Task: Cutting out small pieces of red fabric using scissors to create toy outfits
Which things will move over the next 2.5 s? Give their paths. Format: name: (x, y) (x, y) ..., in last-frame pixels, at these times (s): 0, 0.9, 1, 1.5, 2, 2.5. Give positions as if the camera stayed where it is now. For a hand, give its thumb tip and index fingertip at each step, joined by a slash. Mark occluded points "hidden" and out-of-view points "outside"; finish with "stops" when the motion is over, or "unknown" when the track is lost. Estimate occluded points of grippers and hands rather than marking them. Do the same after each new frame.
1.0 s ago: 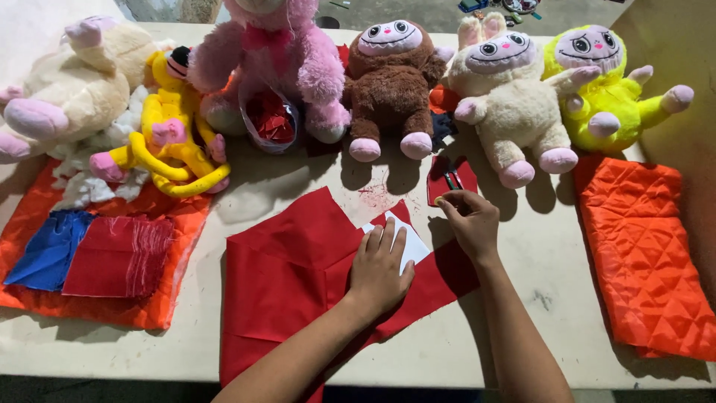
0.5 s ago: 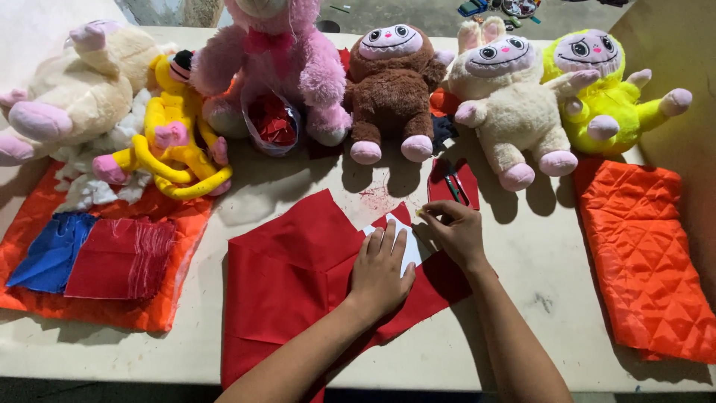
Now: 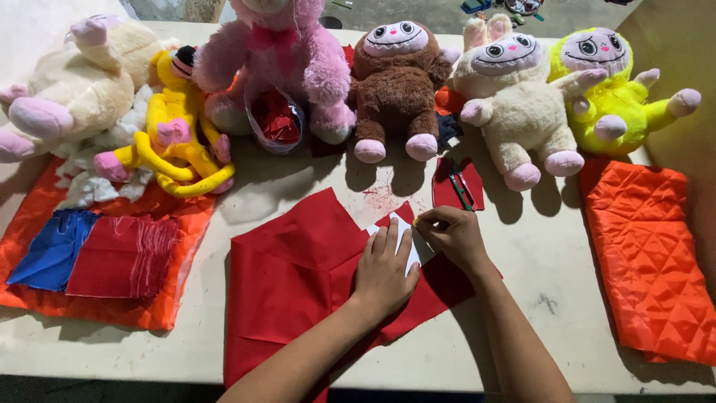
small yellow tailor's chalk: (416, 222) (414, 198) (423, 207) (418, 228) (446, 231) (443, 249)
left hand: (416, 264)/(409, 235) (414, 266)/(408, 237) (415, 266)/(410, 236) (417, 266)/(410, 236) (417, 265)/(410, 236) (398, 260)/(404, 242)
right hand: (418, 223)/(417, 220) (415, 201)/(418, 196) (427, 207)/(427, 203) (424, 227)/(420, 225) (447, 229)/(447, 223) (447, 252)/(442, 243)

